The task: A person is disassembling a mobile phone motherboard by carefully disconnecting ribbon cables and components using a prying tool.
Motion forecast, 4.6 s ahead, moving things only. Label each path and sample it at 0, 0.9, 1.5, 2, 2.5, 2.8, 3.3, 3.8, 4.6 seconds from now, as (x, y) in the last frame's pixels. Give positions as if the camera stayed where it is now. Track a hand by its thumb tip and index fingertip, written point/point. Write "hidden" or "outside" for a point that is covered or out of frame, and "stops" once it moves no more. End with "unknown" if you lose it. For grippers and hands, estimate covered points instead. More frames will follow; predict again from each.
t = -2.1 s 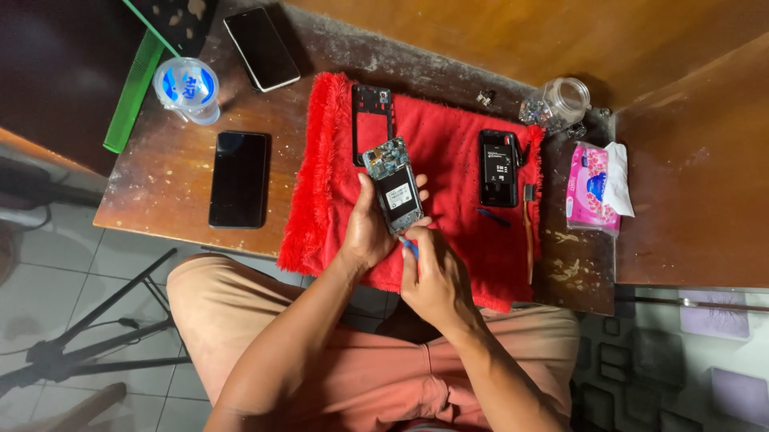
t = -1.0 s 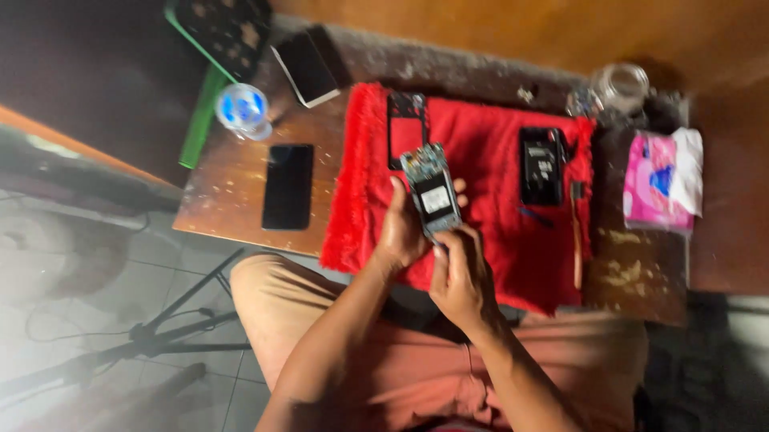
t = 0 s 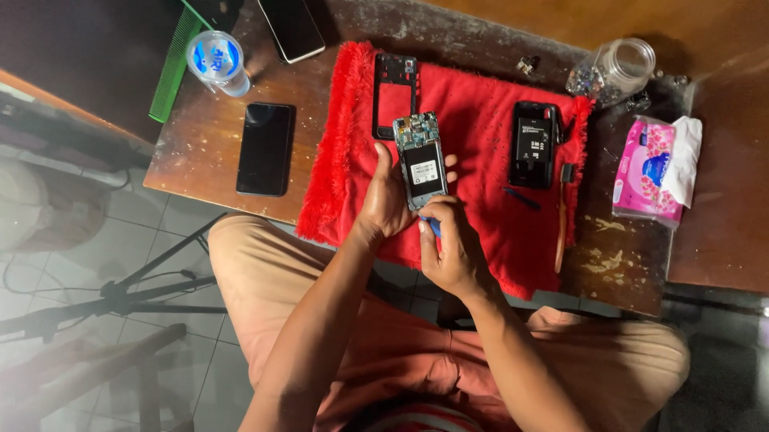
opened phone with exposed motherboard: (422, 161) (410, 155) (397, 156) (402, 159) (406, 162) stops
blue-handled screwdriver: (433, 224) (462, 213) (434, 228) (468, 206) hidden hidden hidden (469, 86) hidden
left hand: (378, 138)/(432, 145) (355, 141)/(420, 139) (337, 143)/(403, 138) (349, 140)/(413, 142) (359, 138)/(416, 145) (359, 139)/(419, 147) stops
right hand: (424, 220)/(422, 213) (464, 217)/(471, 212) (428, 229)/(425, 223) (451, 209)/(453, 201) (472, 97)/(470, 96) (464, 91)/(450, 83) (461, 94)/(448, 87) (458, 92)/(454, 83) (400, 144)/(390, 142)

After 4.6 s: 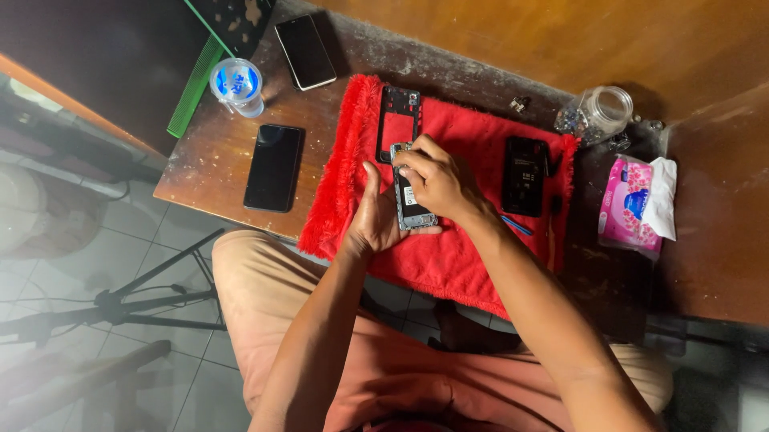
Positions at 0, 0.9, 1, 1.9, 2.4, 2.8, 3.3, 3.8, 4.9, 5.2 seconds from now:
blue-handled screwdriver: hidden (428, 174) (432, 174) (478, 63) (448, 85) (456, 112) (442, 139) (453, 114) (456, 203) (455, 207)
left hand: (363, 159)/(424, 169) (363, 159)/(423, 169) (362, 158)/(424, 168) (366, 163)/(432, 170) (361, 158)/(428, 171) (352, 158)/(424, 167) (343, 162)/(417, 165) (348, 160)/(422, 167) (398, 169)/(432, 181) (408, 177)/(429, 182)
right hand: (403, 168)/(394, 166) (414, 172)/(409, 175) (416, 172)/(414, 172) (461, 83)/(458, 84) (432, 99)/(431, 94) (437, 126)/(435, 125) (430, 158)/(433, 159) (430, 124)/(443, 125) (453, 203)/(447, 185) (456, 205)/(450, 189)

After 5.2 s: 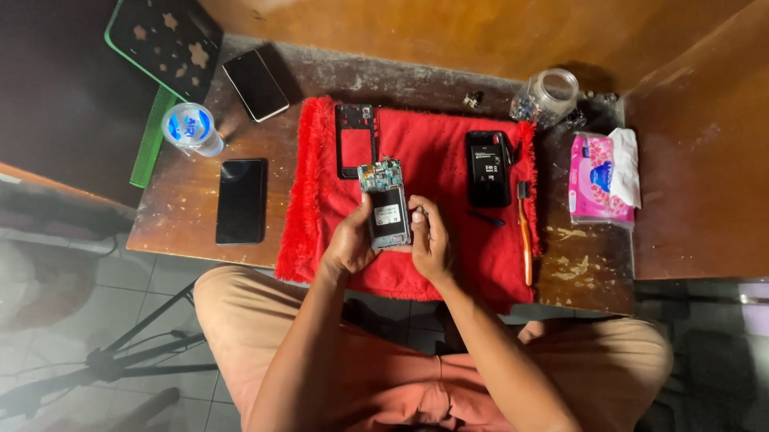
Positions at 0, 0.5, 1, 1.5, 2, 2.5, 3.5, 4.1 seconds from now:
blue-handled screwdriver: (422, 214) (430, 214) (430, 208) (392, 206) (395, 207) (394, 203) (395, 205) hidden
left hand: (371, 192)/(395, 192) (379, 200)/(393, 189) (386, 204)/(384, 175) (382, 193)/(390, 183) (383, 194)/(393, 185) (396, 209)/(389, 181) stops
right hand: (422, 212)/(415, 196) (427, 213)/(432, 198) (425, 215)/(431, 196) (388, 208)/(386, 194) (392, 208)/(389, 195) (390, 212)/(398, 210) (403, 200)/(407, 209) (391, 207)/(386, 205)

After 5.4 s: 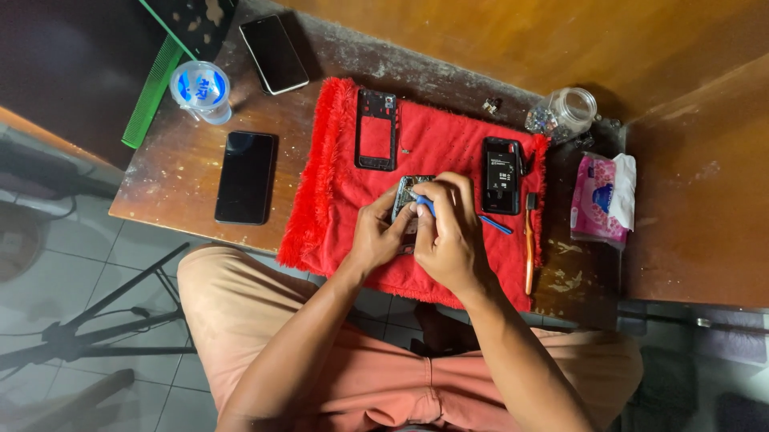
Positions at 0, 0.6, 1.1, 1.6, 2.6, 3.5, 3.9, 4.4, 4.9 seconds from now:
opened phone with exposed motherboard: (410, 215) (410, 214) (400, 210) (395, 208) (397, 208) (392, 203) (395, 205) stops
blue-handled screwdriver: (425, 202) (444, 199) (458, 145) (436, 157) hidden (431, 178) (437, 193) (435, 190) (442, 188)
left hand: (419, 206)/(416, 181) (418, 205)/(413, 179) (404, 191)/(406, 179) (399, 190)/(400, 179) (400, 189)/(401, 177) (404, 186)/(394, 179) (405, 190)/(397, 182) (407, 190)/(399, 184) (413, 197)/(408, 192)
right hand: (424, 203)/(416, 189) (450, 193)/(442, 188) (462, 143)/(463, 134) (430, 162)/(433, 149) (442, 129)/(443, 128) (425, 183)/(414, 171) (421, 191)/(420, 183) (423, 185)/(417, 180) (427, 186)/(423, 183)

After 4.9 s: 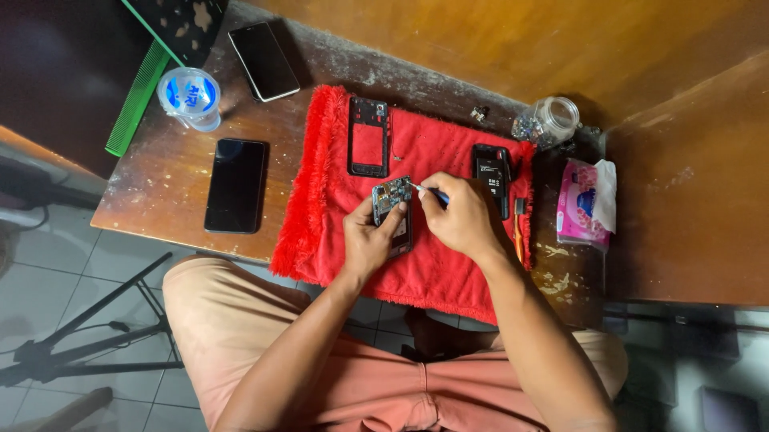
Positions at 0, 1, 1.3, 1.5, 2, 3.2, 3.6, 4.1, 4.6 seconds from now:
blue-handled screwdriver: (436, 196) (436, 197) (436, 196) (434, 200) (431, 196) (431, 196) (434, 194) (438, 200) (465, 168)
right hand: (422, 194)/(417, 191) (426, 194)/(429, 198) (424, 196)/(429, 195) (428, 199)/(422, 196) (434, 199)/(428, 195) (430, 196)/(429, 187) (426, 193)/(429, 182) (440, 200)/(429, 194) (466, 169)/(476, 166)

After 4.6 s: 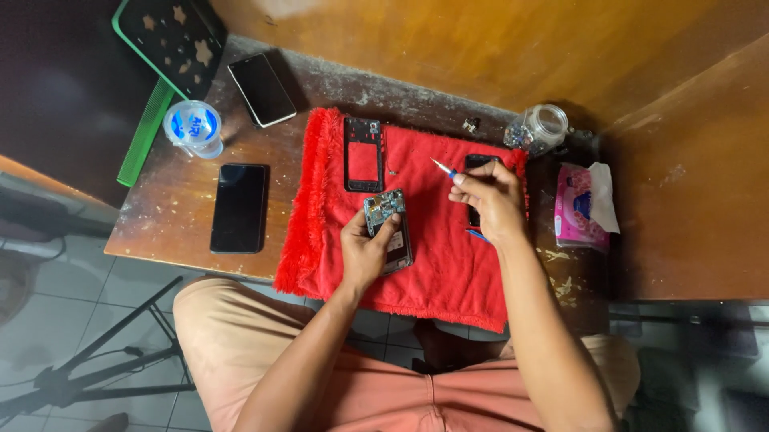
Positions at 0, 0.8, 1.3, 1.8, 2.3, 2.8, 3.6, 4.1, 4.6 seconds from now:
blue-handled screwdriver: (457, 178) (442, 153) (440, 150) (439, 147) (437, 144) (431, 200) (424, 206) (426, 209) (456, 253)
left hand: (402, 215)/(396, 212) (402, 214)/(397, 209) (400, 213)/(394, 208) (399, 214)/(395, 208) (398, 211)/(393, 206) (382, 201)/(385, 204) (384, 210)/(390, 212) (393, 216)/(394, 212) (397, 215)/(397, 214)
right hand: (457, 178)/(468, 175) (437, 157)/(427, 148) (440, 155)/(431, 145) (426, 148)/(427, 148) (435, 146)/(425, 143) (423, 198)/(415, 190) (409, 202)/(406, 199) (411, 207)/(410, 204) (448, 248)/(448, 246)

